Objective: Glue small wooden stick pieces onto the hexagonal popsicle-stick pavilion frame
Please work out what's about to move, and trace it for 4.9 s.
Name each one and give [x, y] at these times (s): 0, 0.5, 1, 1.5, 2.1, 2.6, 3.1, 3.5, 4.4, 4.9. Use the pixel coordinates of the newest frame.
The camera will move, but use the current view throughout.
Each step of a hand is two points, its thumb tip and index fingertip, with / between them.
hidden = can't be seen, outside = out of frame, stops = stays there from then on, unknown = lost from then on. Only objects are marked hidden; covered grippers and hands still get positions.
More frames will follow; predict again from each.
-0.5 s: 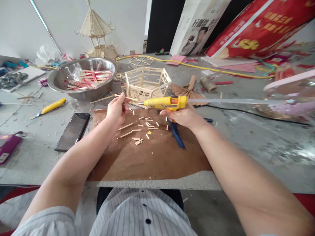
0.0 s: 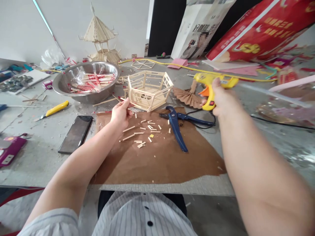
yellow hot glue gun: [216, 81] [197, 101] [200, 101] stops
thin wooden stick: [133, 104] [137, 112] [137, 111] [137, 110] [138, 110] [137, 107] [134, 104] stops
left hand: [130, 96]/[129, 103] [137, 108]/[137, 112] [136, 107]/[136, 111] [136, 106]/[135, 110] [135, 107]/[137, 109] [137, 106]/[137, 109] [126, 108]/[125, 101] stops
right hand: [211, 78]/[207, 89] [194, 92]/[201, 97] [164, 94]/[158, 93] [162, 98]/[159, 98] [149, 107]/[148, 106] [141, 109]/[141, 111] [145, 107]/[144, 110] stops

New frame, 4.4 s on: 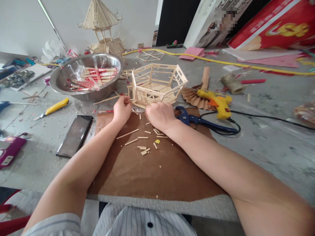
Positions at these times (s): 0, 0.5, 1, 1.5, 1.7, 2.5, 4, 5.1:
thin wooden stick: [138, 103] [138, 103] [144, 104] [147, 108] stops
left hand: [129, 106]/[130, 99] [129, 106]/[131, 100] [141, 110]/[141, 111] [141, 110]/[141, 110] [141, 110]/[141, 110] [141, 110]/[141, 110] [143, 110]/[142, 111] [140, 111]/[140, 109]
right hand: [149, 110]/[149, 112] [150, 109]/[149, 112] [150, 109]/[150, 112] [161, 106]/[159, 106] [164, 111]/[162, 111] [158, 111]/[155, 109] [154, 115]/[155, 109] [153, 115]/[153, 109]

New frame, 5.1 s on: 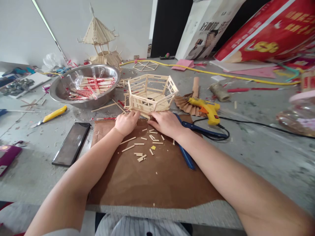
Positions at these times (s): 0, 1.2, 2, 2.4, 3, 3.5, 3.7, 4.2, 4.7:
left hand: [136, 118]/[137, 116] [129, 112]/[131, 109] [142, 115]/[132, 108] [134, 117]/[131, 108] [129, 113]/[132, 109] stops

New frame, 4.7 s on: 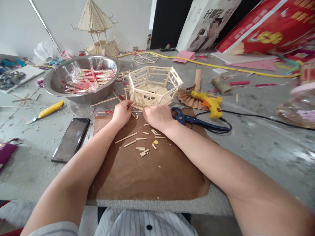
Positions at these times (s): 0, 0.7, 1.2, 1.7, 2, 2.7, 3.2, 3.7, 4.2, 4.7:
thin wooden stick: [138, 108] [138, 107] [138, 107] [143, 108] stops
left hand: [129, 108]/[133, 103] [129, 108]/[133, 104] [129, 108]/[133, 104] [131, 110]/[137, 104] [138, 110]/[138, 106] [141, 109]/[137, 108] [141, 109]/[137, 108] [141, 109]/[137, 107] [136, 107]/[135, 104] [130, 108]/[131, 105]
right hand: [145, 110]/[147, 113] [147, 112]/[147, 113] [147, 112]/[146, 113] [153, 110]/[152, 107] [158, 114]/[155, 109] [153, 116]/[152, 111] stops

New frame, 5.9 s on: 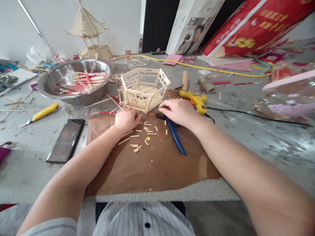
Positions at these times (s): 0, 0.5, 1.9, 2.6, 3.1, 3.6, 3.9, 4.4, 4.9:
yellow hot glue gun: [196, 100] [196, 100] [196, 100] [198, 100] [200, 93] [201, 85] [217, 75] [177, 97] [170, 100]
left hand: [140, 115]/[135, 116] [139, 112]/[139, 112] stops
right hand: [162, 109]/[161, 109] [146, 113]/[146, 110] [147, 112]/[144, 111] [195, 100]/[204, 99] unknown

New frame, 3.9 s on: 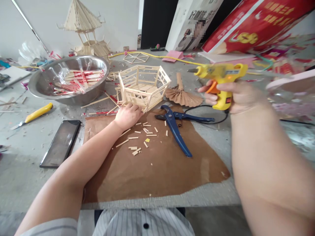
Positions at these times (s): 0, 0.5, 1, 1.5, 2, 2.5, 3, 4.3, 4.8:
yellow hot glue gun: [220, 73] [177, 97] [170, 100] [169, 101] [169, 101] [169, 101] [169, 100] [183, 97] [192, 99]
left hand: [142, 114]/[139, 111] [143, 114]/[139, 111] [142, 114]/[139, 111] [142, 114]/[140, 110] [143, 114]/[140, 109] [142, 113]/[140, 110] [142, 114]/[140, 110] [139, 114]/[140, 108] [123, 103]/[126, 96]
right hand: [213, 88]/[208, 87] [173, 111]/[174, 110] [164, 112]/[168, 111] [164, 114]/[164, 109] [164, 114]/[162, 108] [163, 113]/[162, 107] [164, 113]/[163, 107] [176, 111]/[178, 107] unknown

